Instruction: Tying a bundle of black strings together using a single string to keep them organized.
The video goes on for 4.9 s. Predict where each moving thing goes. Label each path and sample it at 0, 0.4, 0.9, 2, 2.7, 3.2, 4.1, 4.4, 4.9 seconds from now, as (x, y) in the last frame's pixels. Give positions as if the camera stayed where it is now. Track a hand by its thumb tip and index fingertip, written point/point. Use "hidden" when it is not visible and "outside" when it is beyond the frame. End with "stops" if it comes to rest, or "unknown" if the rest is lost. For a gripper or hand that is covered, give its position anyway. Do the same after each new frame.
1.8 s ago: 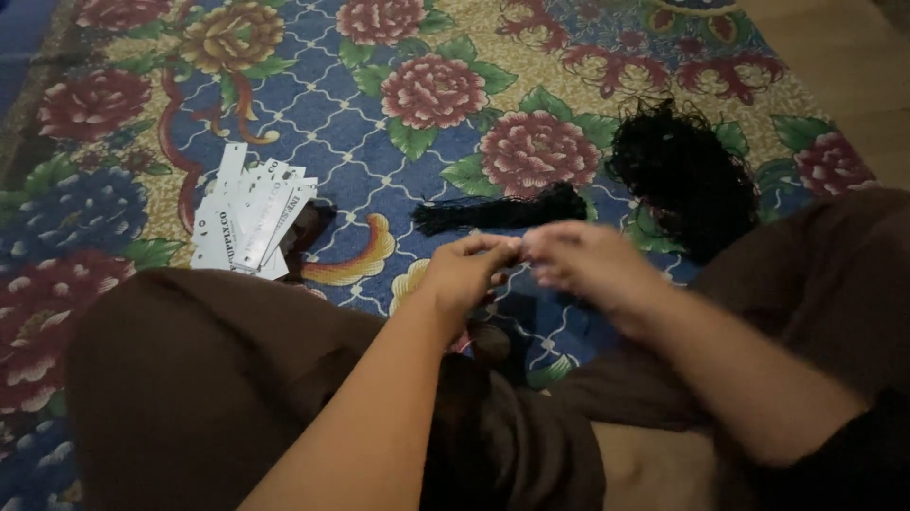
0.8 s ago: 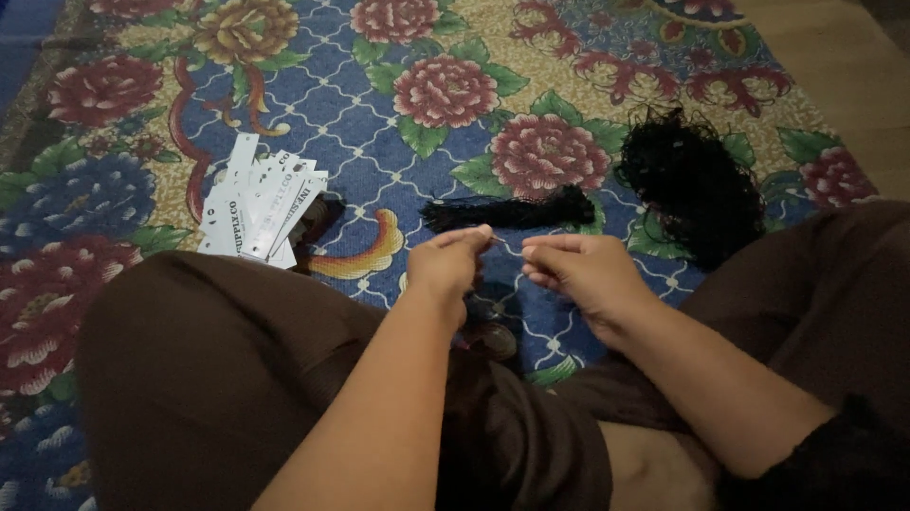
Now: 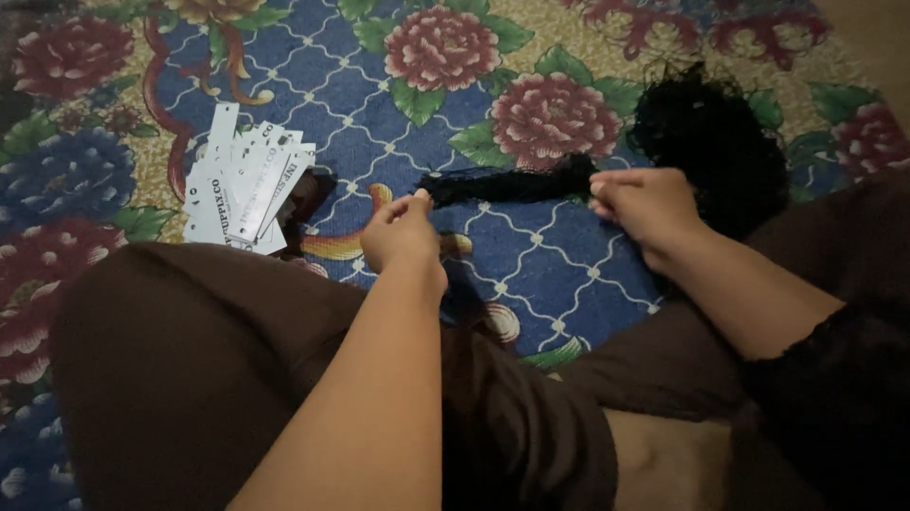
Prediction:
single black string: hidden hidden hidden hidden hidden hidden (572, 246) (570, 268) (541, 215)
left hand: (425, 191)/(418, 196) (424, 193)/(418, 191) (429, 192)/(414, 196) (469, 209)/(456, 218) (458, 209)/(447, 211) (455, 212)/(443, 211) (577, 221)/(582, 237) (573, 251)/(576, 248) (477, 214)/(463, 216)
right hand: (602, 194)/(596, 175) (601, 178)/(601, 163) (594, 175)/(600, 160) (603, 223)/(585, 214) (683, 150)/(669, 146) (658, 150)/(662, 148) (570, 259)/(579, 245) (581, 286)/(578, 269) (603, 223)/(605, 215)

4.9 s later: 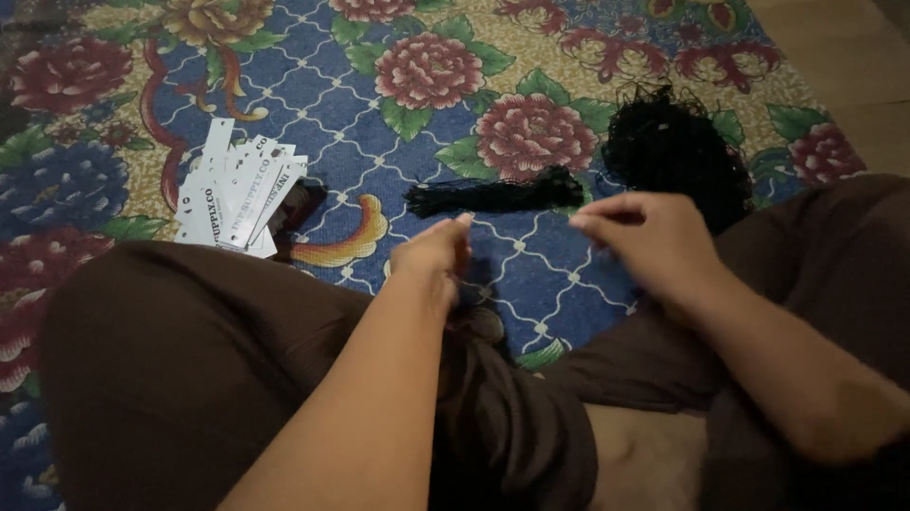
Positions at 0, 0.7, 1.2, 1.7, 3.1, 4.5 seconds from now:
single black string: (520, 220) (497, 202) (487, 194) (491, 192) hidden hidden
left hand: (460, 220)/(447, 223) (417, 213)/(406, 216) (404, 199)/(398, 201) (408, 201)/(398, 202) (408, 200)/(390, 207) (543, 231)/(545, 255)
right hand: (578, 226)/(580, 219) (585, 194)/(586, 189) (577, 195)/(580, 191) (576, 189)/(580, 185) (674, 125)/(675, 112) (538, 259)/(546, 242)

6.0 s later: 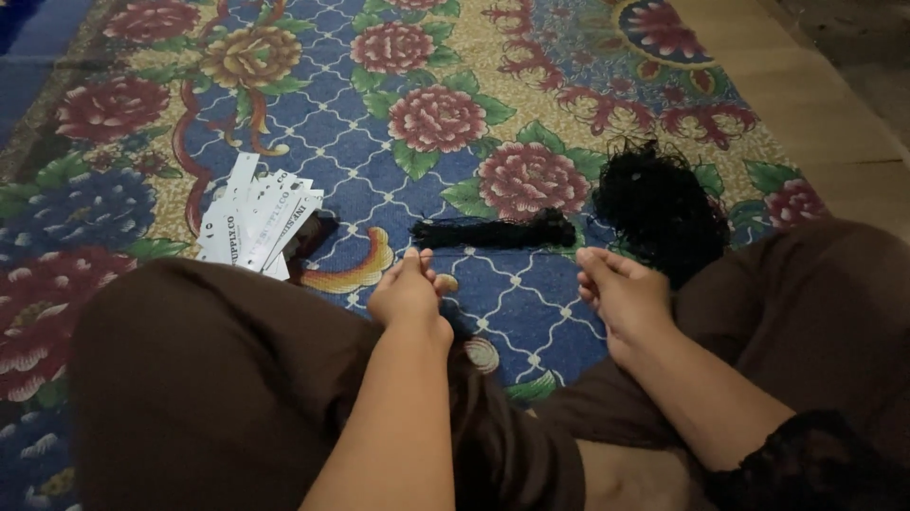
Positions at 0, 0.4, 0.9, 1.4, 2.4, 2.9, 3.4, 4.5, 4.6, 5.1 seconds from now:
left hand: (409, 251)/(418, 255) (414, 256)/(410, 263) (406, 253)/(408, 251) (416, 247)/(408, 243) (440, 251)/(438, 263) (435, 263)/(441, 269) (429, 259)/(438, 265) (509, 293)/(509, 292) (503, 290)/(502, 289) (521, 281)/(514, 279)
right hand: (584, 256)/(593, 256) (578, 254)/(588, 256) (571, 244)/(577, 239) (560, 245)/(569, 240) (572, 252)/(559, 241) (637, 189)/(635, 181) (634, 191)/(638, 192) (530, 314)/(532, 309) (533, 308)/(535, 304) (543, 288)/(537, 290)

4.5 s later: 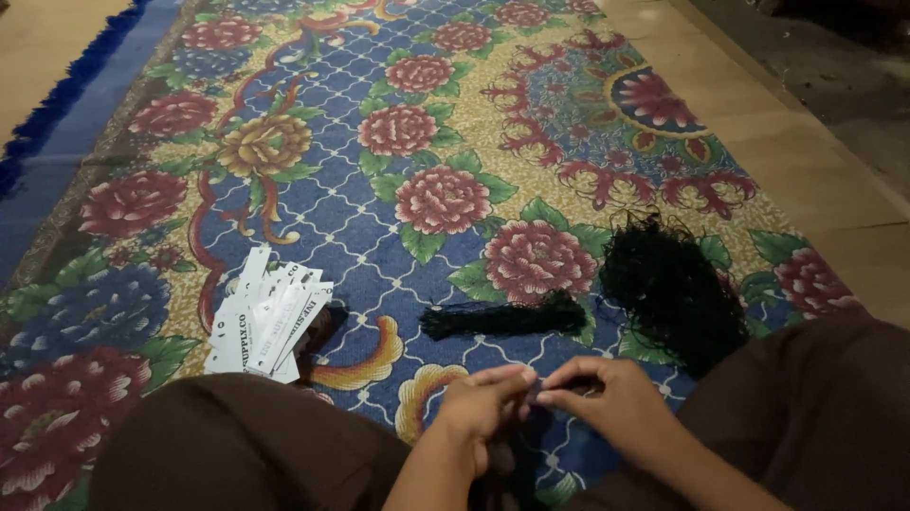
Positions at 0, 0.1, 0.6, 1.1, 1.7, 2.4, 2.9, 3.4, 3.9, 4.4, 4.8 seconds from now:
tangled pile of black strings: (671, 291) (671, 291) (671, 291) (671, 291) (671, 291) (671, 291) (671, 291) (660, 269) (666, 260) (662, 274) (662, 274)
single black string: (537, 386) (537, 381) (544, 369) (522, 347) (508, 313) (503, 310) (506, 309) hidden hidden hidden hidden
left hand: (526, 378)/(525, 373) (520, 375)/(518, 370) (538, 368)/(530, 360) (473, 356)/(470, 350) (433, 327)/(426, 325) (430, 324)/(423, 320) (436, 324)/(422, 325) (408, 322)/(404, 334) (411, 327)/(402, 340) (418, 328)/(416, 339) (423, 327)/(418, 337)
right hand: (550, 402)/(550, 396) (552, 395)/(554, 389) (561, 374)/(555, 372) (572, 355)/(567, 354) (587, 310)/(592, 308) (579, 308)/(585, 308) (582, 307)/(587, 305) (636, 311)/(677, 251) (702, 244)/(713, 230) (682, 317)/(672, 312) (662, 333)/(659, 340)

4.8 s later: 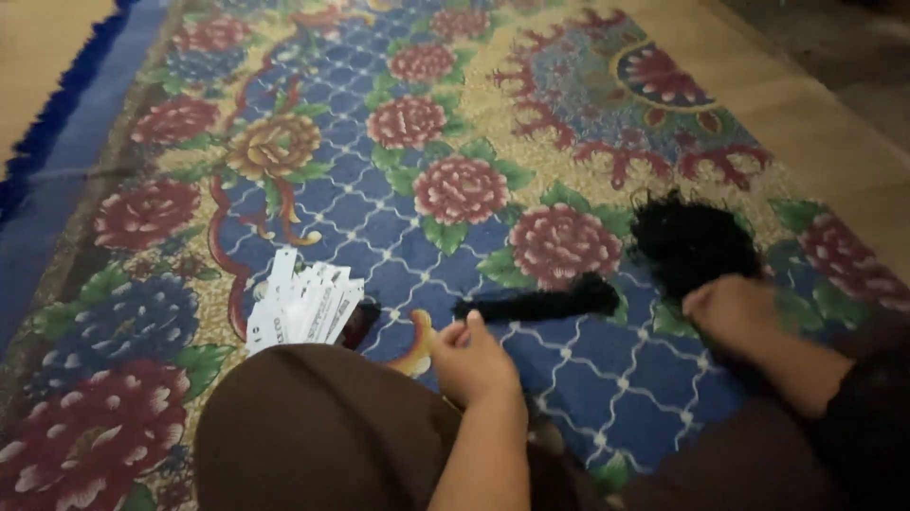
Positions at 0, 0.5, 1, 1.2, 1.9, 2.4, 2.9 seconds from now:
left hand: (473, 317)/(467, 327) (468, 351)/(469, 362) (519, 356)/(516, 363) (523, 351)/(521, 364) (538, 348)/(535, 359) (559, 350)/(554, 358) (619, 336)/(628, 353)
right hand: (698, 306)/(693, 313) (680, 331)/(689, 338) (675, 314)/(688, 318) (690, 313)/(696, 338) (698, 304)/(690, 302) (688, 301)/(684, 294) (715, 286)/(710, 271)

